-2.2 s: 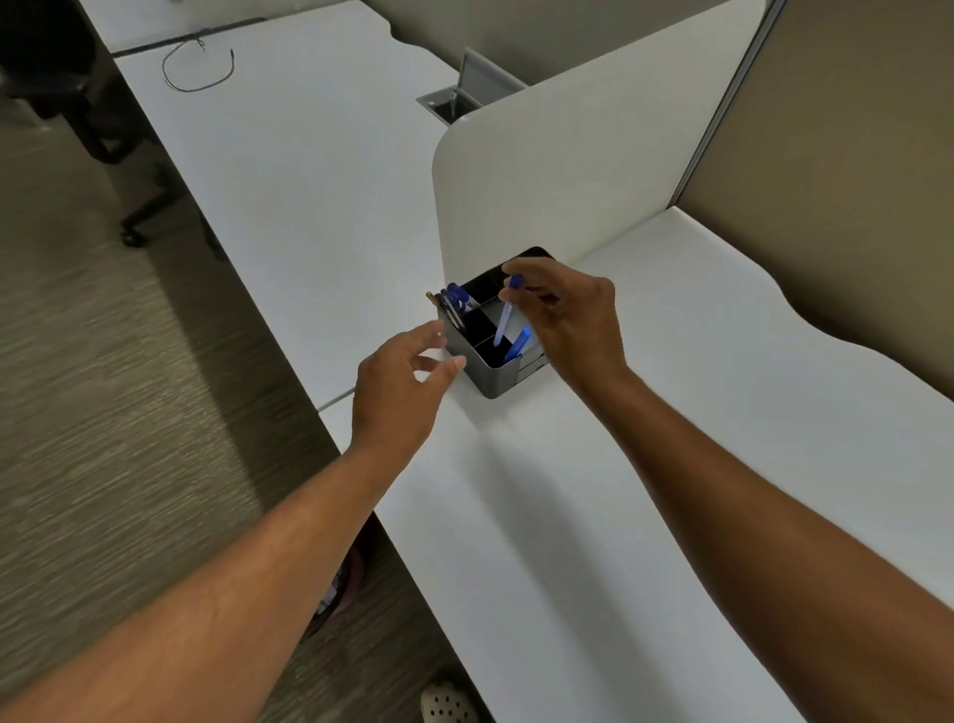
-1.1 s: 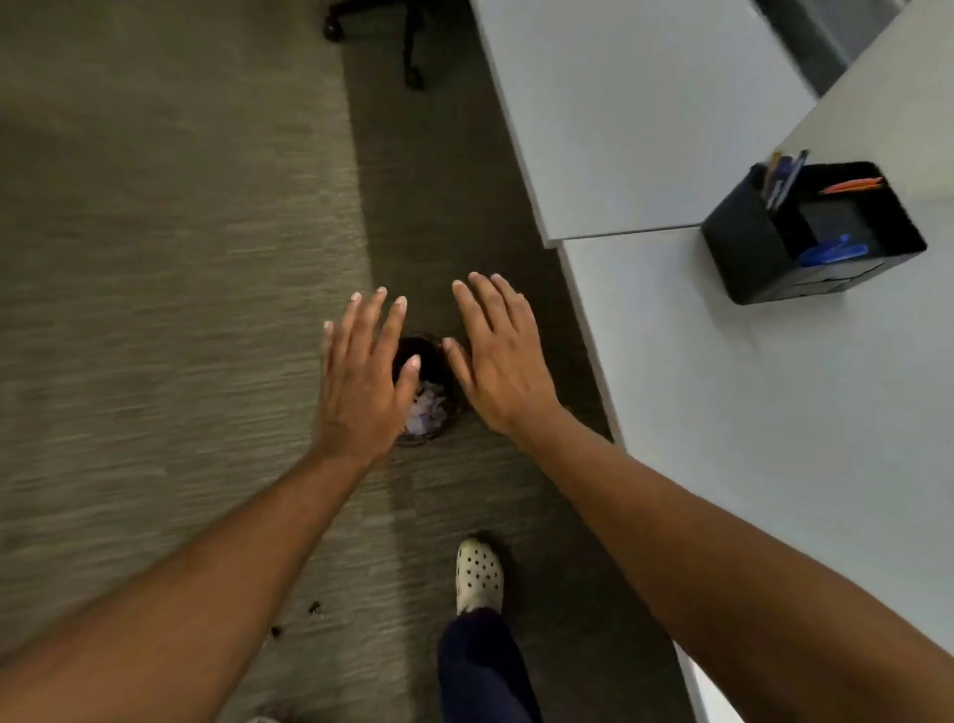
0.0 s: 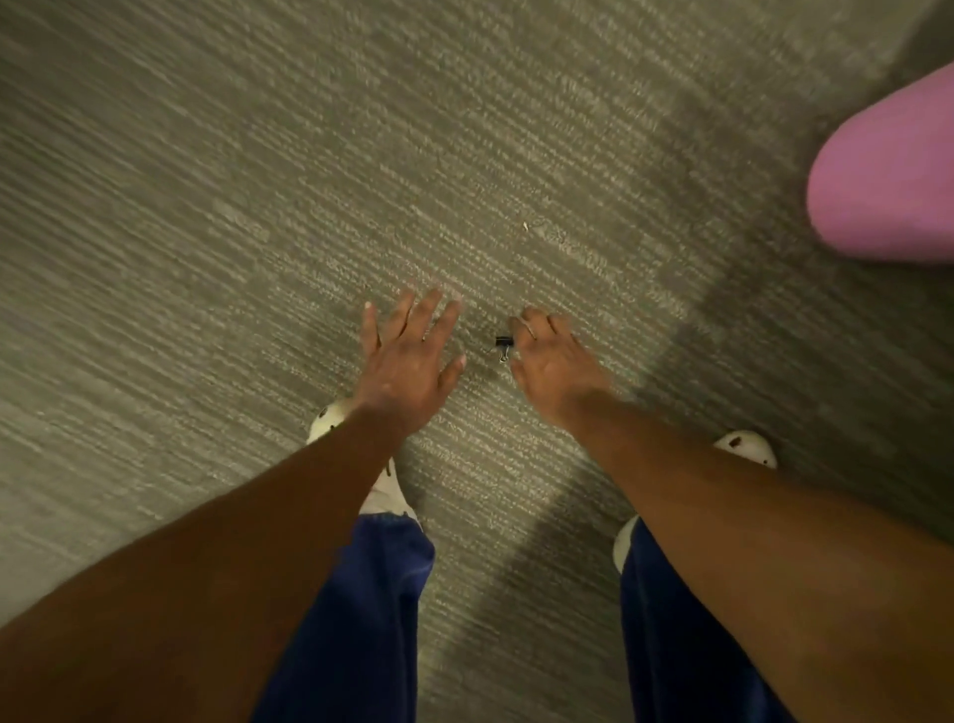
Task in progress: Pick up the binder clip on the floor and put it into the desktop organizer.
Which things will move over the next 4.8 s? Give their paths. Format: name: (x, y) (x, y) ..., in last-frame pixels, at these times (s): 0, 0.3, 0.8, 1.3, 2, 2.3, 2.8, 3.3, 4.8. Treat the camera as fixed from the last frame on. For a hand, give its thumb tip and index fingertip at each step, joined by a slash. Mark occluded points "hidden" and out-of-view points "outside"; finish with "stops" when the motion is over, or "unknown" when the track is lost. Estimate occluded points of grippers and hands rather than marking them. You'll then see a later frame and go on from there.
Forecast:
black binder clip: (439, 323) (436, 319) (446, 314) (849, 82) hidden hidden hidden hidden hidden
black binder clip: (504, 343) (501, 341) (526, 332) outside hidden hidden hidden hidden hidden
left hand: (461, 350)/(452, 297) (436, 352)/(454, 306) (457, 327)/(447, 310) (891, 29)/outside unknown
right hand: (517, 362)/(516, 316) (507, 351)/(497, 331) (516, 346)/(519, 332) outside unknown

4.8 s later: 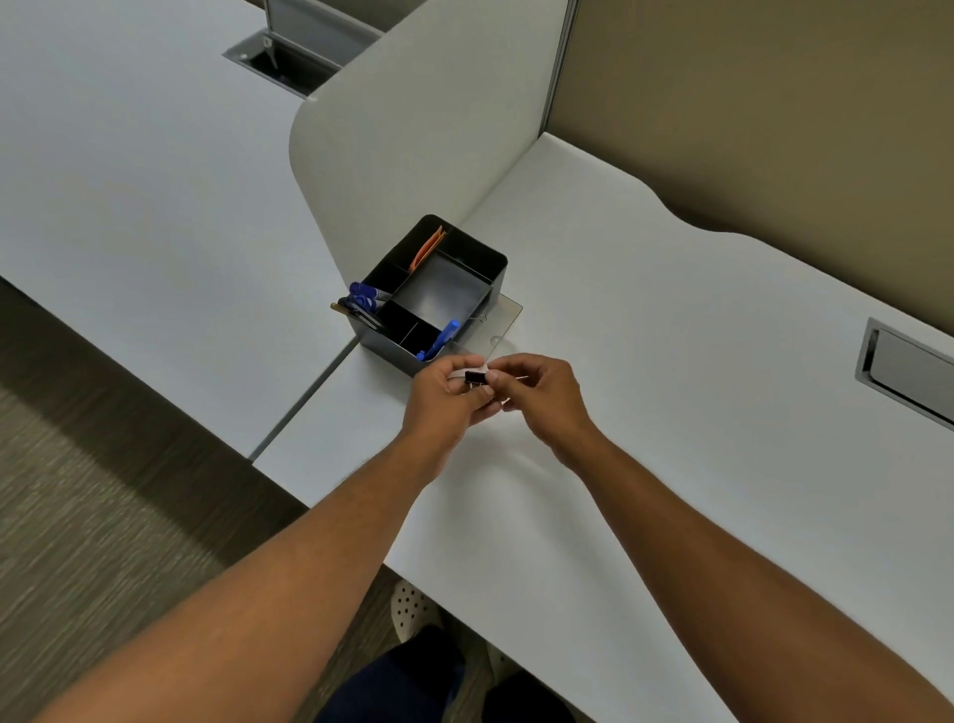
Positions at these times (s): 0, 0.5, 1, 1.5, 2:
black binder clip: hidden (466, 376) (476, 367) (486, 324) (489, 328)
black binder clip: (475, 379) (475, 325) stops
left hand: (493, 384)/(487, 361) (481, 377)/(477, 365) (486, 376)/(465, 362) (500, 381)/(470, 366) (491, 369)/(475, 358)
right hand: (491, 370)/(486, 367) (475, 305)/(477, 303) (488, 332)/(490, 333) (493, 297)/(496, 298) (534, 320)/(537, 318)

